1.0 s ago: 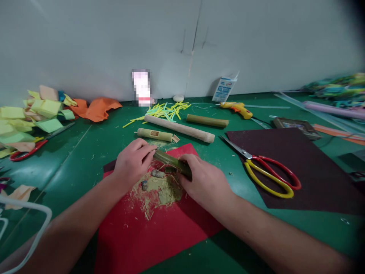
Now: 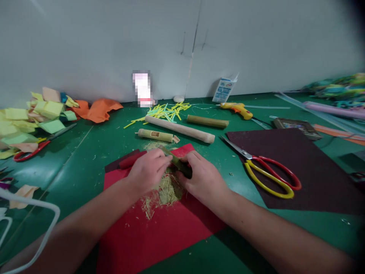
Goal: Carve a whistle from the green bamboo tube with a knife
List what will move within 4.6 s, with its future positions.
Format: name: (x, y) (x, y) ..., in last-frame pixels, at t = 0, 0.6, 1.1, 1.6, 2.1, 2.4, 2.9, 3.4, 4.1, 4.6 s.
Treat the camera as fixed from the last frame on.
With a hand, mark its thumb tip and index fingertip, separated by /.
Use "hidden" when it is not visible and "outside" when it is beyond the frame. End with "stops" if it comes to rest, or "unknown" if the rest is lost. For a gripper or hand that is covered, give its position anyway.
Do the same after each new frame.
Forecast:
small folded blue-grey sandpaper: hidden hidden (160, 148) (149, 153) (158, 158) (157, 159) hidden hidden hidden hidden
left hand: (168, 162)/(172, 160) (169, 160)/(173, 157) (160, 149)/(162, 157) (159, 153)/(162, 151) (165, 157)/(167, 153) (162, 156)/(167, 150) (161, 153)/(165, 150) (165, 160)/(170, 158) stops

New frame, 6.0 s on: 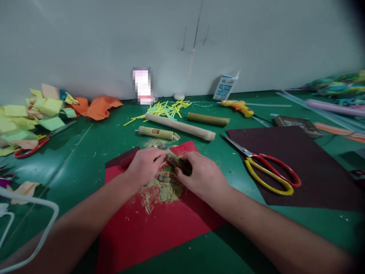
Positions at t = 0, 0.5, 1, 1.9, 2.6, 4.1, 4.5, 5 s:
left hand: (165, 156)/(171, 152) (165, 155)/(171, 152) (169, 158)/(175, 155) (169, 160)/(176, 157) (164, 157)/(169, 153) (155, 148)/(156, 148) (158, 155)/(160, 150) (159, 151)/(160, 151)

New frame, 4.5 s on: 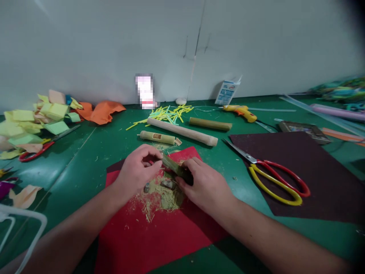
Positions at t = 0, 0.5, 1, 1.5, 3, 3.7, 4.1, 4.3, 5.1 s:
green bamboo tube with notch: (176, 168) (175, 168) (177, 169) (177, 169) (177, 171) (179, 173) (177, 173) (175, 171) (181, 176)
left hand: (159, 160)/(161, 156) (160, 157)/(161, 157) (160, 160)/(165, 156) (162, 160)/(166, 155) (168, 164)/(170, 163) (170, 166)/(170, 168) (167, 165)/(170, 163) (163, 161)/(165, 158) (163, 162)/(166, 158)
right hand: (181, 177)/(184, 173) (180, 176)/(183, 172) (180, 176)/(183, 171) (180, 176)/(183, 171) (179, 178)/(182, 174) (179, 179)/(182, 175) (177, 180)/(182, 174) (176, 175)/(182, 174) (180, 161)/(174, 155)

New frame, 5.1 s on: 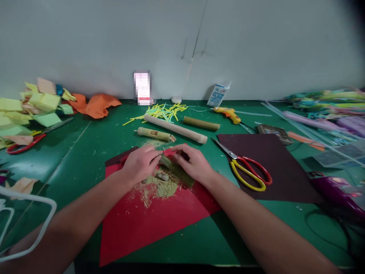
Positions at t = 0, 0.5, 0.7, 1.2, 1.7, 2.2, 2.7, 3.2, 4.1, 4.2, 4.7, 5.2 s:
green bamboo tube with notch: (176, 169) (168, 162) (166, 159) (166, 158) (172, 165) (178, 174) (165, 163) (161, 168) (164, 166) (164, 167) (164, 169) (167, 169)
left hand: (160, 156)/(163, 153) (159, 147)/(159, 151) (149, 135)/(148, 144) (150, 144)/(155, 138) (148, 147)/(153, 140) (146, 149)/(152, 140) (144, 148)/(149, 140) (144, 144)/(149, 140) (138, 151)/(142, 150) (139, 154)/(143, 152) (141, 162)/(146, 159) (143, 171)/(148, 166)
right hand: (176, 156)/(170, 150) (170, 168)/(166, 149) (170, 169)/(165, 144) (171, 168)/(166, 145) (170, 153)/(168, 145) (151, 151)/(153, 148) (175, 134)/(171, 141) (182, 149)/(182, 157) (181, 166)/(179, 158) (181, 168)/(178, 159) (182, 167)/(177, 160) (184, 167)/(176, 160)

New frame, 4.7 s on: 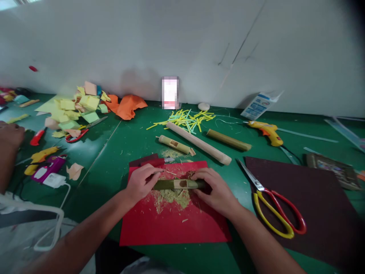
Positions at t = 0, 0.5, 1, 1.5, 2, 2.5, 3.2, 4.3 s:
small folded blue-grey sandpaper: hidden hidden (156, 180) (158, 176) (162, 177) stops
left hand: (159, 174)/(163, 172) (159, 183)/(165, 179) (159, 180)/(163, 176) (154, 184)/(161, 174) (154, 183)/(164, 177) stops

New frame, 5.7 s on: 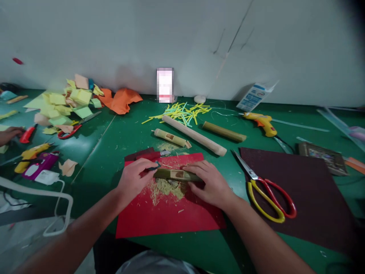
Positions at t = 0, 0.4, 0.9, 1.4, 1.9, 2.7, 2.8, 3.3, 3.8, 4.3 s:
green bamboo tube with notch: (177, 175) (178, 178) (176, 179) (180, 181) (179, 180) (182, 182) (182, 183) (180, 182) stops
small folded blue-grey sandpaper: (156, 166) (154, 169) (160, 169) (165, 169) (170, 168) (165, 166) (165, 167) (163, 164) (171, 170) (165, 164)
left hand: (155, 169)/(158, 166) (155, 171)/(158, 167) (156, 169)/(159, 163) (164, 173)/(167, 167) (165, 176)/(170, 169) (160, 166)/(164, 163) (159, 166)/(163, 163) (163, 172)/(166, 167) (165, 175)/(169, 171) (163, 173)/(167, 166)
right hand: (192, 181)/(183, 170) (188, 185)/(184, 176) (183, 188)/(183, 179) (183, 187)/(181, 176) (184, 188)/(182, 176) (186, 188)/(183, 179) (186, 189)/(183, 180) (185, 188)/(182, 177) (183, 187)/(183, 179) (182, 187)/(189, 182)

